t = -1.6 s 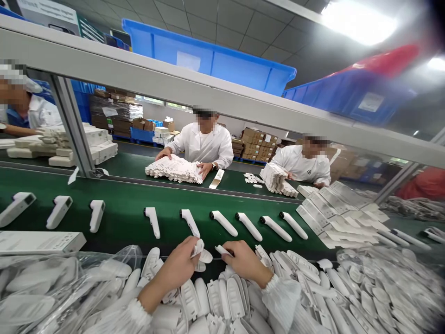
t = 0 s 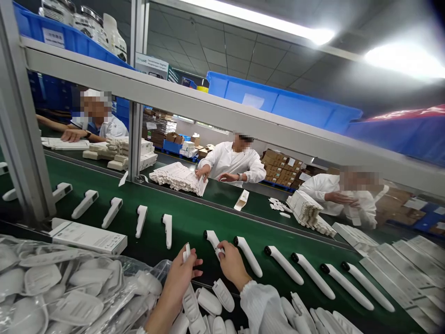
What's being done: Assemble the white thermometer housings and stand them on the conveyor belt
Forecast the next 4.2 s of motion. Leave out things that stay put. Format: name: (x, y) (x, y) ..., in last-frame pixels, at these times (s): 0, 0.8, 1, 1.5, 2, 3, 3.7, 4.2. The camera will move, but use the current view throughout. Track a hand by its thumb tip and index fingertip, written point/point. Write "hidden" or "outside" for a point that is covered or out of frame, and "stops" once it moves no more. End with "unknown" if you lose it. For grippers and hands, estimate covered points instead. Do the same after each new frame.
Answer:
white plastic battery cover: (186, 252) (176, 249) (169, 248) (176, 246) (186, 244) (228, 242) hidden hidden
white plastic battery cover: (223, 295) (219, 287) (215, 272) (201, 242) hidden hidden hidden hidden
left hand: (196, 251)/(193, 246) (182, 248)/(178, 242) (176, 249)/(173, 244) (177, 250)/(177, 245) (185, 247)/(186, 244) (181, 249)/(181, 244) (203, 270)/(203, 260) (187, 311)/(195, 295)
right hand: (223, 254)/(217, 248) (233, 302)/(221, 296) (221, 271)/(215, 271) (206, 249)/(202, 239) (192, 243)/(193, 235) (227, 243)/(228, 235) (211, 298)/(203, 275) (206, 291)/(201, 277)

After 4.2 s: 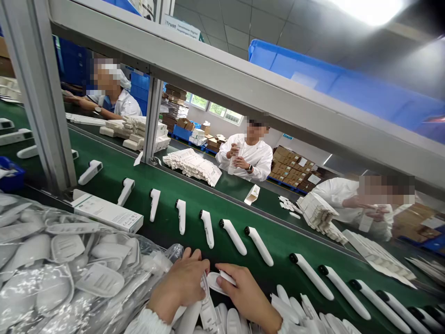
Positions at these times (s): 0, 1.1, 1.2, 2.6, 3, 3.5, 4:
white plastic battery cover: (227, 277) (232, 241) (231, 241) hidden hidden hidden hidden
white plastic battery cover: hidden hidden hidden (199, 241) (214, 248) (223, 259) (236, 249)
left hand: (199, 295)/(207, 282) (207, 293)/(219, 285) (209, 293)/(220, 286) (210, 248)/(206, 240) (216, 261)/(219, 252) (227, 263)/(221, 267) (217, 238)/(213, 235)
right hand: (219, 279)/(213, 265) (233, 247)/(231, 231) (235, 247)/(234, 231) (237, 243)/(234, 235) (242, 242)/(240, 234) (246, 240)/(246, 232) (237, 247)/(232, 240)

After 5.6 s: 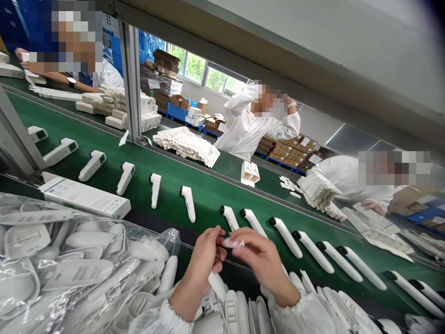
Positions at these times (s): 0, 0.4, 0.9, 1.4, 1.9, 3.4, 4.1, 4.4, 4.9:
white plastic battery cover: (232, 243) (243, 234) (252, 234) hidden hidden hidden hidden hidden hidden
white plastic battery cover: (218, 286) (214, 270) (217, 271) (213, 275) (234, 232) hidden hidden hidden hidden
white plastic battery cover: hidden hidden hidden hidden hidden hidden hidden (228, 306) (244, 265)
white plastic battery cover: hidden hidden hidden hidden hidden hidden hidden outside (215, 282)
left hand: (223, 227)/(224, 235) (208, 223)/(209, 225) (212, 222)/(212, 225) (214, 216)/(218, 223) (192, 214)/(196, 215) unknown
right hand: (233, 247)/(228, 244) (243, 233)/(242, 220) (255, 238)/(249, 226) (231, 249)/(225, 240) (237, 228)/(233, 220) (236, 322)/(233, 305) (246, 232)/(243, 217) (248, 233)/(247, 221) (245, 272)/(232, 257)

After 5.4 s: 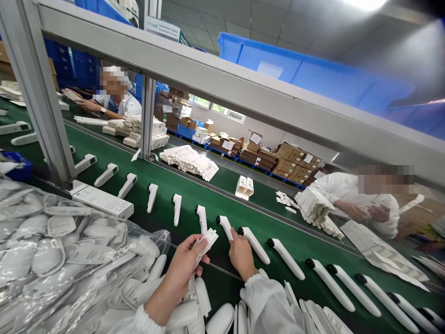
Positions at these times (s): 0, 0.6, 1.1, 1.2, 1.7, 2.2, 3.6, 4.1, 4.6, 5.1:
white plastic battery cover: (207, 244) (215, 247) (224, 238) (225, 238) hidden hidden hidden hidden hidden hidden
white plastic battery cover: hidden (199, 274) (192, 268) (193, 269) (217, 271) (221, 239) hidden hidden hidden hidden
white plastic battery cover: hidden hidden hidden hidden hidden hidden (226, 246) (225, 234) hidden hidden
white plastic battery cover: hidden hidden hidden hidden hidden hidden (207, 255) (198, 256) (207, 235) (218, 229)
left hand: (210, 238)/(208, 240) (211, 249)/(213, 255) (203, 251)/(204, 245) (203, 249)/(205, 246) (216, 258)/(215, 254) outside/(229, 298) (208, 259)/(210, 262) (198, 264)/(196, 263) (195, 269)/(188, 254) (187, 250)/(192, 249)
right hand: (234, 241)/(232, 229) (217, 242)/(216, 232) (225, 237)/(223, 231) (227, 240)/(226, 229) (232, 239)/(234, 237) (221, 239)/(218, 232) (225, 244)/(224, 239) (225, 239)/(225, 227) (209, 242)/(205, 238) (222, 237)/(221, 224)

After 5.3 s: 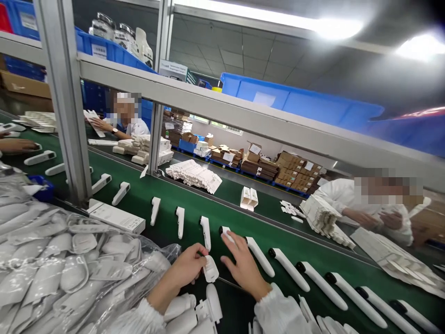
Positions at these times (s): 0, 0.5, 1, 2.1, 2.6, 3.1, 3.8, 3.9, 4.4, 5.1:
white plastic battery cover: (210, 269) (218, 246) (225, 239) hidden hidden hidden hidden hidden hidden hidden
white plastic battery cover: hidden hidden hidden (196, 301) (206, 266) (211, 265) (220, 265) (226, 269) (241, 252) hidden
white plastic battery cover: hidden hidden hidden hidden hidden hidden (211, 261) (212, 263) (213, 255) (216, 244)
white plastic battery cover: hidden hidden hidden hidden (193, 309) (202, 303) (210, 300) (210, 297) (207, 289) (206, 296)
left hand: (206, 256)/(207, 255) (215, 326)/(221, 278) (215, 284)/(219, 279) (190, 310)/(200, 288) (217, 253)/(213, 260) (216, 246)/(214, 259) (219, 253)/(216, 257) (219, 252)/(216, 256) (216, 248)/(214, 248) (213, 251)/(211, 248)
right hand: (224, 256)/(221, 237) (218, 241)/(215, 238) (225, 240)/(224, 233) (222, 244)/(223, 231) (215, 268)/(210, 253) (215, 269)/(215, 260) (219, 261)/(216, 270) (223, 264)/(221, 270) (241, 254)/(241, 245) (216, 248)/(220, 249)

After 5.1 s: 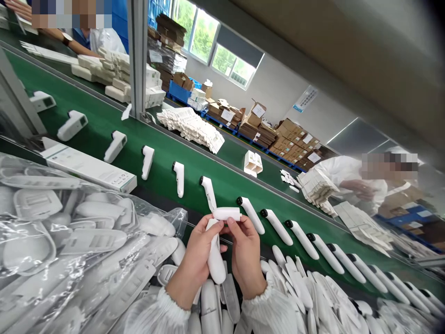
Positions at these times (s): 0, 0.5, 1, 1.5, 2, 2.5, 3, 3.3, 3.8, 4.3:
white plastic battery cover: (216, 265) (206, 255) (204, 257) (208, 234) (199, 237) (212, 227) (211, 198) hidden hidden hidden
white plastic battery cover: (212, 229) (207, 217) (212, 215) (211, 201) (220, 202) hidden hidden hidden hidden hidden
white plastic battery cover: hidden hidden hidden hidden (189, 215) (182, 216) (214, 211) (215, 211) (202, 198) (210, 197)
left hand: (223, 221)/(218, 216) (213, 214)/(213, 211) (214, 214)/(215, 216) (209, 222)/(199, 207) (200, 210)/(196, 203) (190, 210)/(181, 198) (207, 207)/(202, 208) (201, 208)/(196, 207) (191, 210)/(187, 205) (191, 212)/(191, 211)
right hand: (230, 219)/(232, 219) (224, 207)/(221, 199) (226, 204)/(226, 200) (213, 201)/(211, 195) (220, 203)/(221, 195) (208, 219)/(206, 217) (213, 199)/(211, 190) (226, 201)/(218, 199) (203, 199)/(203, 199) (211, 201)/(209, 194)

